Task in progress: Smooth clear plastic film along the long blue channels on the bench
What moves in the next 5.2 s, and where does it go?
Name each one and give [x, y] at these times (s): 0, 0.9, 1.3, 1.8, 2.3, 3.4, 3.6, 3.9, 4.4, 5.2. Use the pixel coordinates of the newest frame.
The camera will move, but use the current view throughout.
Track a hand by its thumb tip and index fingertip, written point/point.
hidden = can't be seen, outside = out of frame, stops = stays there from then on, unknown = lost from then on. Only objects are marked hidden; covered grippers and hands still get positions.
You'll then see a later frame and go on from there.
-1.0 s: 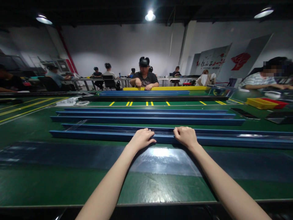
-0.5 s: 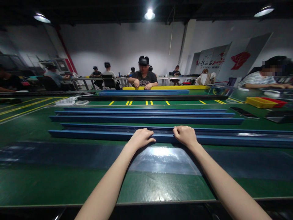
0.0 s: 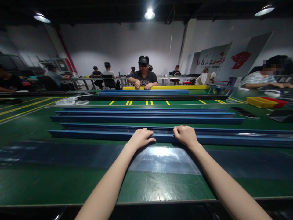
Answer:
left hand: [156, 140]/[152, 137] [155, 140]/[150, 136] [155, 140]/[150, 136] [156, 140]/[150, 136] [156, 140]/[149, 136] [157, 140]/[150, 137] [155, 135]/[151, 137] [157, 140]/[151, 137] [156, 141]/[152, 137] [143, 141]/[140, 136]
right hand: [175, 127]/[177, 134] [175, 128]/[177, 134] [175, 128]/[177, 134] [175, 127]/[177, 134] [173, 128]/[176, 134] [168, 136]/[173, 138] [170, 137]/[175, 139] [171, 137]/[176, 139] [169, 133]/[174, 138] [158, 139]/[167, 139]

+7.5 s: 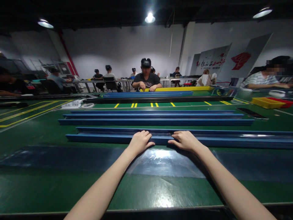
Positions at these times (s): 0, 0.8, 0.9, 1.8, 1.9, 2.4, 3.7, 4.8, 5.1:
right hand: [169, 140]/[174, 141] [172, 142]/[180, 145] [172, 142]/[180, 145] [171, 142]/[177, 145] [171, 142]/[177, 145] [171, 142]/[177, 145] [169, 144]/[170, 142] [169, 143]/[173, 141] [170, 143]/[174, 142]

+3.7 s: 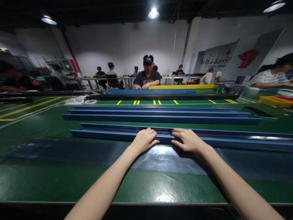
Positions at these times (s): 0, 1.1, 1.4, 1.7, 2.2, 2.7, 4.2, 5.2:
long blue channel: [187, 137] [187, 137] [187, 137] [187, 137] [185, 136] [185, 137] [193, 139] [193, 139]
left hand: [159, 142]/[155, 137] [157, 139]/[150, 137] [157, 138]/[150, 137] [157, 139]/[151, 137] [149, 140]/[143, 138] [144, 140]/[139, 137] [146, 142]/[146, 137] [146, 142]/[146, 137]
right hand: [172, 141]/[173, 140] [172, 140]/[177, 139] [173, 140]/[177, 139] [172, 140]/[176, 139] [162, 140]/[166, 140] [159, 140]/[161, 139] [163, 142]/[167, 138] [162, 140]/[168, 138]

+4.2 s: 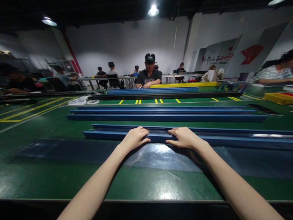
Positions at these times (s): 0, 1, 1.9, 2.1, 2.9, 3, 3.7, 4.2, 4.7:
right hand: [167, 141]/[171, 137] [166, 139]/[172, 137] [166, 140]/[171, 137] [166, 139]/[166, 135] [165, 140]/[164, 134] [164, 140]/[164, 135] [164, 140]/[165, 136] stops

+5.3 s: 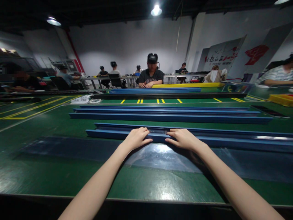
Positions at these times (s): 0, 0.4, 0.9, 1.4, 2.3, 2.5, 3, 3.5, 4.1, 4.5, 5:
long blue channel: [200, 137] [199, 138] [198, 137] [201, 138] [201, 138] [203, 138] [206, 138] [207, 139] [207, 139] [205, 138] [200, 137]
right hand: [166, 140]/[167, 138] [166, 140]/[169, 138] [169, 139]/[172, 138] [178, 140]/[184, 139] [166, 138]/[173, 139] [171, 138]/[179, 139] [172, 138]/[180, 140] [171, 139]/[177, 140] [170, 141]/[177, 141] [167, 141]/[175, 141] [161, 141]/[163, 140]

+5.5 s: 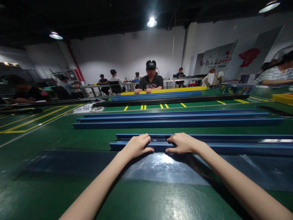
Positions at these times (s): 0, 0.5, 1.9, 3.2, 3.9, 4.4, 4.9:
long blue channel: [214, 145] [216, 144] [208, 145] [202, 145] [202, 145] [203, 145] [212, 145]
left hand: [153, 150]/[149, 145] [142, 148]/[134, 143] [135, 150]/[133, 145] [124, 150]/[124, 145] [124, 150]/[125, 145] [124, 150]/[124, 146] [152, 151]/[148, 147]
right hand: [166, 151]/[170, 147] [159, 149]/[166, 149] [157, 151]/[161, 149] [142, 152]/[144, 147] [136, 150]/[140, 147] [139, 149]/[143, 148] [173, 149]/[176, 150]

